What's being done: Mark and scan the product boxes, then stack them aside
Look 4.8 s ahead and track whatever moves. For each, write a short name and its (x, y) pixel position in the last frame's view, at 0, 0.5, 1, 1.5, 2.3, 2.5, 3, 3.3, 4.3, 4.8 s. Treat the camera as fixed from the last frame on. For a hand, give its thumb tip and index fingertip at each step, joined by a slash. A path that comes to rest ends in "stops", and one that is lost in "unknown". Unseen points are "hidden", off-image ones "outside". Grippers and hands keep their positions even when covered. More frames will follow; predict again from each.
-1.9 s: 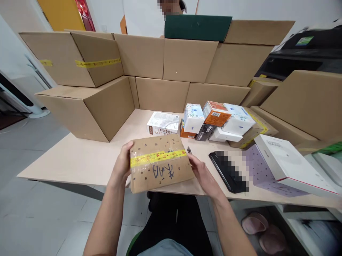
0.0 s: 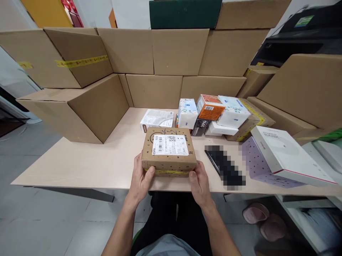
ballpoint pen: hidden hidden hidden (203, 151) (199, 125) (200, 124) (199, 124) (197, 124) (208, 142) (204, 152)
left hand: (153, 166)/(149, 150) (152, 168)/(141, 149) (153, 170)/(141, 154) (181, 164)/(181, 152) (190, 161)/(185, 150) (189, 161)/(186, 150) (188, 160)/(186, 150) (188, 160)/(185, 150) (189, 161)/(185, 150) (187, 163)/(183, 152)
right hand: (189, 171)/(185, 159) (190, 171)/(193, 153) (191, 159)/(192, 157) (201, 153)/(202, 158) (185, 125)/(185, 130) (185, 126)/(186, 131) (184, 126)/(184, 132) (183, 127)/(184, 133) (200, 143)/(200, 144) (197, 153)/(199, 156)

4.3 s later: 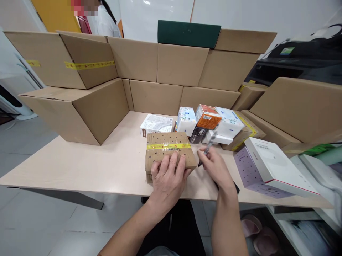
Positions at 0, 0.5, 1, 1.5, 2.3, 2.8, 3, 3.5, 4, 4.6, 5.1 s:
brown cardboard box with yellow tape: (169, 153) (169, 154) (170, 154) (171, 154) (167, 154) (165, 153) (170, 154) (160, 157) (127, 154) (97, 162) (107, 154)
white Su-per Meal box: (157, 125) (157, 125) (157, 125) (157, 125) (157, 125) (157, 125) (157, 125) (157, 125) (157, 125) (156, 133) (161, 168)
ballpoint pen: (207, 149) (199, 153) (192, 156) stops
black handheld scanner: (231, 184) (231, 184) (216, 168) (215, 168) (199, 191) (203, 179) (229, 177) (217, 169) (224, 177) stops
right hand: (199, 150)/(199, 152) (195, 160)/(197, 163) (210, 172)/(222, 164) (210, 172)/(220, 163) (205, 164)/(171, 163) (212, 161)/(181, 154) (248, 171)/(219, 155) (214, 172)/(223, 163) (172, 145)/(169, 140) (143, 130)/(149, 124) (149, 179)/(145, 157)

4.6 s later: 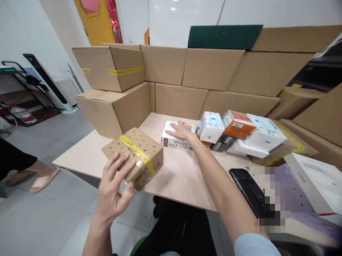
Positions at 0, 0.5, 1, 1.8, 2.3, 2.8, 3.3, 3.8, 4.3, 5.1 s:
brown cardboard box with yellow tape: (135, 157) (138, 150) (162, 125) (167, 120) stops
white Su-per Meal box: (177, 135) (186, 173) (189, 173) (193, 169) (193, 158) (199, 157) (196, 169) (195, 168) (197, 165) (198, 169)
left hand: (133, 179)/(135, 161) (128, 161)/(127, 149) (152, 127)/(153, 119) (175, 172)/(174, 161) (172, 171)/(165, 154) (171, 159)/(171, 147) (172, 176)/(172, 169) (172, 172)/(169, 159) (177, 177)/(169, 160) (176, 175)/(178, 165)
right hand: (166, 131)/(171, 125) (173, 180)/(168, 158) (177, 186)/(171, 162) (206, 167)/(204, 165) (206, 173)/(209, 163) (226, 167)/(215, 155) (215, 181)/(213, 174) (213, 177)/(211, 167) (214, 180)/(217, 169) (219, 167)/(220, 166)

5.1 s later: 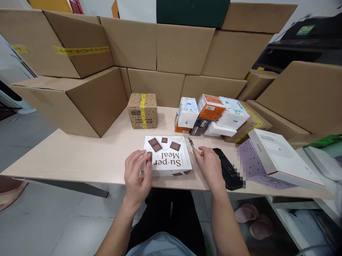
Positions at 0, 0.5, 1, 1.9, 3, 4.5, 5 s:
white Su-per Meal box: (167, 156) (162, 155) (160, 155) (160, 154) (165, 157) (165, 158) (160, 157)
ballpoint pen: (193, 147) (202, 143) (183, 138) (179, 136) (192, 148) hidden (191, 153)
black handheld scanner: (229, 169) (229, 169) (229, 169) (229, 169) (229, 169) (206, 176) (171, 168)
left hand: (150, 165)/(151, 154) (180, 169)/(179, 160) (180, 169)/(180, 159) (180, 169)/(178, 159) (176, 172)/(178, 159) (174, 171)/(178, 159) unknown
right hand: (194, 151)/(196, 150) (199, 143)/(201, 147) (173, 137)/(174, 138) (171, 136)/(173, 139) (188, 154)/(193, 157) (221, 164)/(194, 156) (184, 156)/(163, 149)

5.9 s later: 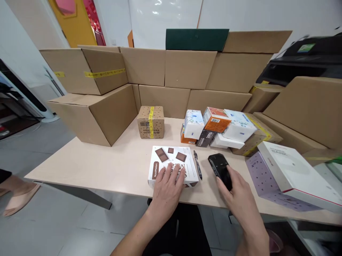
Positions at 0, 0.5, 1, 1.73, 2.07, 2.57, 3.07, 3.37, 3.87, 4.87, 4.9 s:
white Su-per Meal box: (173, 166) (149, 144) stops
white and blue Manhua tissue pack: (193, 124) (193, 124) (195, 124) (175, 169) (175, 184) (180, 183) (179, 169) (179, 169) (178, 172) (177, 169) (177, 169)
ballpoint pen: (198, 165) (198, 165) (198, 165) (198, 165) (198, 165) (198, 165) (198, 165) (198, 165) (198, 165) (212, 157) (218, 158)
black handheld scanner: (222, 171) (219, 171) (227, 180) stops
left hand: (182, 181)/(184, 169) (156, 154)/(159, 145) (204, 137)/(194, 119) (160, 161)/(159, 148) (149, 165)/(150, 160) (162, 188)/(159, 168) (154, 167)/(156, 158) (150, 168)/(156, 159) (163, 181)/(161, 162) (178, 184)/(180, 175) (179, 184)/(182, 176)
right hand: (219, 178)/(226, 167) (215, 175)/(223, 167) (209, 177)/(208, 172) (210, 181)/(208, 165) (202, 183)/(198, 172) (195, 190)/(201, 173) unknown

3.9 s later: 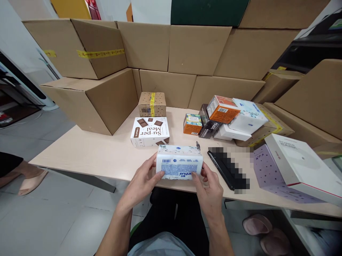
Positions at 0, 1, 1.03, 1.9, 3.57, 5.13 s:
ballpoint pen: (198, 146) (216, 148) (224, 148) (208, 152) (200, 152) hidden
black handheld scanner: (228, 169) (228, 169) (228, 169) (228, 169) (221, 161) (198, 179)
left hand: (164, 171)/(162, 152) (179, 174)/(182, 165) (180, 174)/(183, 166) (185, 172)/(189, 162) (187, 174)/(188, 162) (184, 174)/(188, 162)
right hand: (194, 173)/(199, 161) (211, 151)/(212, 156) (215, 150)/(217, 155) (193, 149)/(190, 152) (216, 165)/(228, 158) (212, 167)/(191, 162)

